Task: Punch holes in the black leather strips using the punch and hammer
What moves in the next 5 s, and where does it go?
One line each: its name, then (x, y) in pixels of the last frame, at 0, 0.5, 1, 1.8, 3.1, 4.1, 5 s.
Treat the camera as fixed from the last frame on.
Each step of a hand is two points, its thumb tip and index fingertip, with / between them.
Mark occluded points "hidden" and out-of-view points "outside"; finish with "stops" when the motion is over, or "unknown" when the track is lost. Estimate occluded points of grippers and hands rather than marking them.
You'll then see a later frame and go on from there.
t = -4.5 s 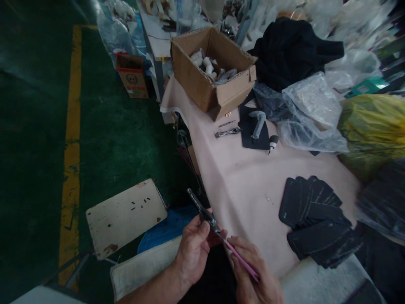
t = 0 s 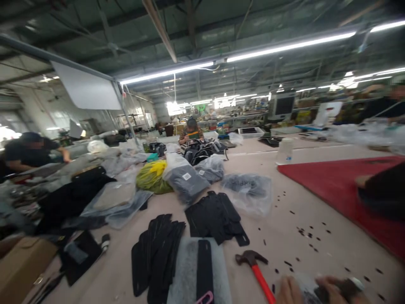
metal hole punch: hidden hidden outside outside outside (168, 294) outside
pink thread snips: (203, 299) (203, 299) (203, 299) (206, 301) (285, 260) stops
black leather strip: (204, 269) (204, 269) (204, 269) (204, 269) (204, 269) (210, 273) (217, 222)

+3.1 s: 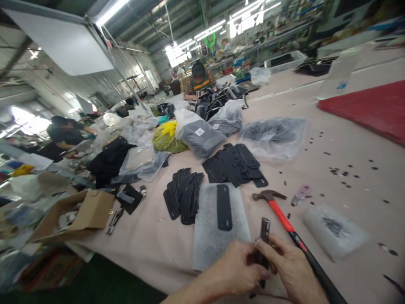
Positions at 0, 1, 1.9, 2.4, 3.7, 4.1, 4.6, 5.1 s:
metal hole punch: (264, 249) (194, 220) (200, 236) (201, 231) (216, 200) (219, 204) (215, 201) (219, 204)
black leather strip: (224, 207) (226, 207) (232, 170) stops
black leather strip: hidden hidden (183, 208) (182, 184) (230, 239) stops
left hand: (267, 278)/(276, 271) (201, 227)/(201, 222) (203, 241)/(206, 235) (202, 238)/(206, 235) (221, 206)/(224, 204) (221, 208)/(226, 207) (220, 206)/(224, 205) (222, 208)/(226, 207)
right hand: (258, 243)/(260, 251) (220, 208)/(232, 201) (185, 204)/(177, 204) (185, 186)/(186, 187) (230, 233)/(229, 219) stops

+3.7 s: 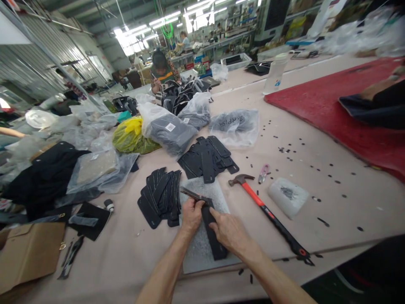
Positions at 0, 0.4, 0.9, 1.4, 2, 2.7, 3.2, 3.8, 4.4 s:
metal hole punch: (196, 197) (199, 200) (195, 197) (199, 199) (206, 201) stops
red and black claw hammer: (268, 213) (268, 213) (268, 213) (268, 213) (268, 213) (261, 214) (258, 197) (247, 206) (263, 204)
right hand: (213, 225)/(211, 211) (213, 223)/(210, 209) (213, 224)/(211, 209) (214, 224)/(211, 209) (213, 226)/(211, 211) (263, 218)/(264, 218) (248, 196)/(250, 207) (244, 205)/(255, 211) (255, 208)/(264, 218)

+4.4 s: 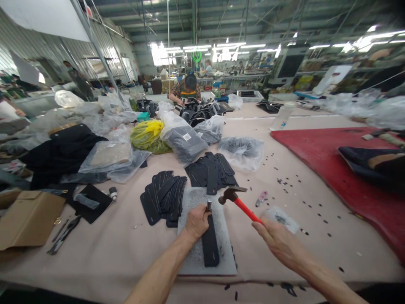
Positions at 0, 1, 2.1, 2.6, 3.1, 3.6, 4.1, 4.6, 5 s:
metal hole punch: (209, 208) (194, 208) (197, 214) (200, 217) (204, 218) (207, 220) (208, 219) (207, 221) (204, 218)
red and black claw hammer: (261, 223) (257, 237) (257, 237) (257, 237) (259, 241) (253, 234) (294, 226) (253, 239) (256, 228)
black leather strip: (209, 238) (210, 237) (203, 209) stops
left hand: (207, 214)/(209, 214) (200, 214)/(203, 213) (203, 220)/(207, 218) (203, 222)/(207, 218) (204, 223)/(208, 220) (203, 225)/(207, 226) (203, 225)/(206, 226) (203, 225)/(206, 227) (202, 224)/(206, 223)
right hand: (254, 223)/(260, 234) (213, 266)/(210, 233) (213, 231)/(209, 213) (213, 231)/(209, 213) (231, 223)/(230, 210) (245, 224)/(246, 231) (268, 231)/(268, 234) (256, 238)/(263, 244) (252, 228)/(252, 223)

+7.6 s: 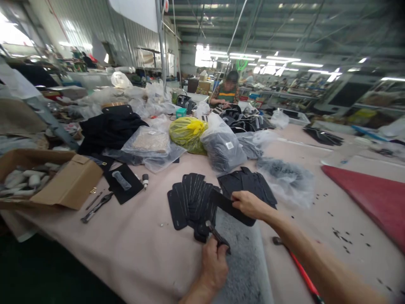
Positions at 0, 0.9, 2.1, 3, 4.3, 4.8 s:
metal hole punch: (218, 236) (217, 236) (242, 223) (251, 228) (251, 224) (248, 230)
red and black claw hammer: (302, 272) (302, 272) (302, 272) (309, 295) (328, 263) (316, 288)
black leather strip: (233, 208) (246, 261) (245, 265) stops
left hand: (221, 246)/(225, 240) (226, 244)/(225, 242) (247, 231)/(250, 231) (247, 235)/(252, 234) stops
right hand: (236, 203)/(235, 206) (244, 283)/(247, 255) (257, 293)/(249, 258) (308, 288)/(310, 298) (332, 273)/(339, 286) (265, 279)/(261, 250)

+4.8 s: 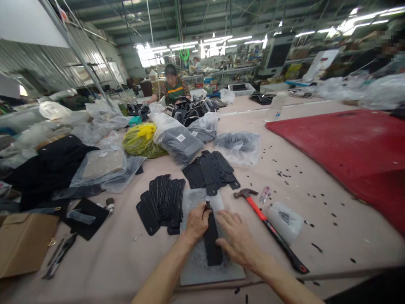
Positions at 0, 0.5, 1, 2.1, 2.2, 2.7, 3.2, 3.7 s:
metal hole punch: (208, 207) (191, 203) (197, 211) (198, 210) (197, 210) (199, 215) (198, 218) (201, 221)
black leather strip: (212, 237) (213, 235) (212, 234) (211, 233) (211, 233) (206, 216) stops
left hand: (208, 211)/(211, 211) (198, 208)/(200, 210) (200, 218)/(204, 215) (201, 218)/(204, 215) (201, 218)/(204, 215) (203, 222)/(207, 219) (205, 226)/(209, 222) (206, 227)/(210, 224)
right hand: (224, 240)/(218, 218) (216, 266)/(208, 229) (212, 213)/(208, 209) (275, 284)/(270, 278) (253, 274)/(246, 262) (213, 238)/(210, 219) (219, 237)/(212, 217) (219, 236)/(212, 217)

